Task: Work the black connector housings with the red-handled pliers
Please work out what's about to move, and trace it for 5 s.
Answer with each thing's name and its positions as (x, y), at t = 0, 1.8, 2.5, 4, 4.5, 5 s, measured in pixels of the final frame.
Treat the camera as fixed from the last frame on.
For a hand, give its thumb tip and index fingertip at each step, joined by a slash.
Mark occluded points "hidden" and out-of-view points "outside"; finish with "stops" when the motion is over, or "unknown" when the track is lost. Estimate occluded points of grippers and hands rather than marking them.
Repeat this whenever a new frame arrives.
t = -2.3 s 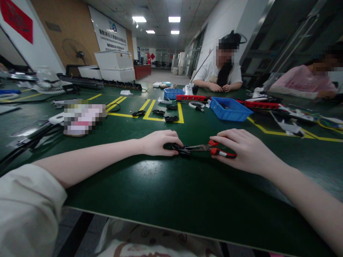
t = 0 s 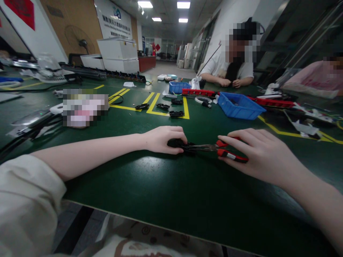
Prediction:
left hand: (181, 151)/(186, 146) (181, 151)/(184, 148) (183, 146)/(185, 143) (190, 140)/(190, 143) (184, 137)/(188, 137) (187, 157)/(190, 142)

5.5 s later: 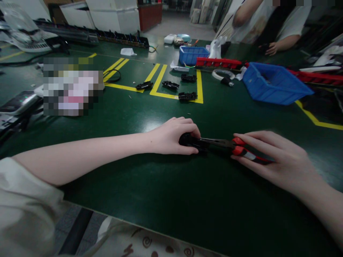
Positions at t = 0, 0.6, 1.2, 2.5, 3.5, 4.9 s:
left hand: (196, 151)/(198, 141) (196, 151)/(199, 140) (195, 149)/(201, 142) (196, 151)/(201, 140) (196, 149)/(201, 141) (195, 147)/(204, 138)

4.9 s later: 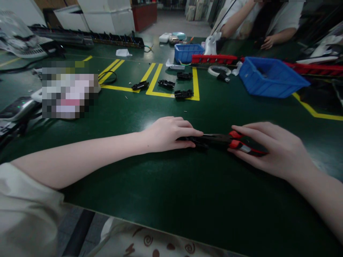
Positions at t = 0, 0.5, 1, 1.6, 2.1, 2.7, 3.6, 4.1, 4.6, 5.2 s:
red-handled needle-nose pliers: (232, 140) (241, 129) (261, 129) (243, 131) (232, 118) (234, 124) (233, 133) (229, 135) (231, 137) (234, 136)
right hand: (234, 148)/(228, 129) (244, 137)/(246, 123) (254, 137)/(259, 123) (241, 139)/(244, 122) (234, 126)/(237, 112) (231, 132)/(233, 120) (229, 141)/(234, 129) (238, 135)/(232, 130) (236, 137)/(230, 131) (243, 135)/(234, 131)

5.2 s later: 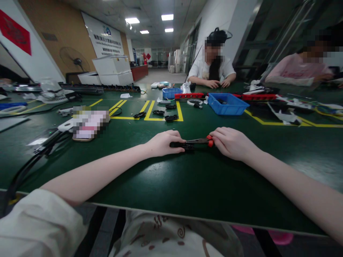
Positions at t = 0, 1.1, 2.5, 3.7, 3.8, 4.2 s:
red-handled needle-nose pliers: (208, 141) (208, 143) (202, 134) stops
left hand: (182, 150)/(186, 144) (183, 151)/(188, 145) (181, 147)/(185, 141) (183, 148)/(183, 139) (184, 147)/(181, 140) (192, 142)/(181, 142)
right hand: (212, 138)/(208, 138) (206, 149)/(210, 141) (204, 134)/(200, 128) (202, 137)/(202, 134) stops

